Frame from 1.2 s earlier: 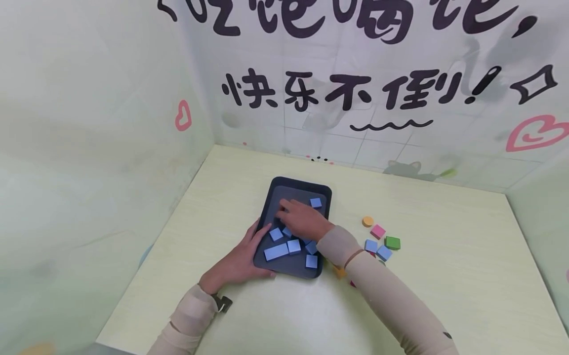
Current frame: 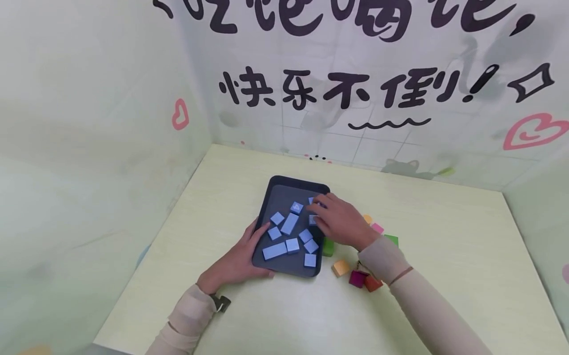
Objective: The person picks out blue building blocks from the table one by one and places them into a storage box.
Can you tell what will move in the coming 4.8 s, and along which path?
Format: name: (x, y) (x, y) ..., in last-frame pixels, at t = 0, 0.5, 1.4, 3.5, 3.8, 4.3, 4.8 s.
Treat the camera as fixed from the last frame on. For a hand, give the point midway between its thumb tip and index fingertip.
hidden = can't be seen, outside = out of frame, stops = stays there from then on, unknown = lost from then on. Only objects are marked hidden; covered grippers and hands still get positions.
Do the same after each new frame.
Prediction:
right hand: (303, 214) (349, 229) (357, 249) (292, 204) (279, 202) (271, 205) (271, 210)

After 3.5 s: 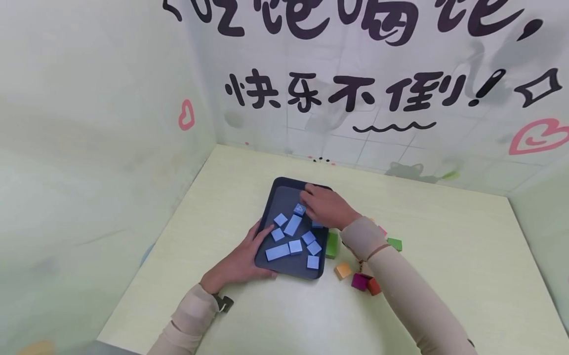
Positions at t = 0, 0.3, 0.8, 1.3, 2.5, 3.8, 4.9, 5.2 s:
small blue square block: hidden (387, 255) (387, 255) (387, 255) (387, 255) (385, 256) (370, 234) (341, 236)
right hand: (296, 206) (283, 203) (275, 207) (275, 211) (347, 227) (369, 258) (360, 234) (333, 235)

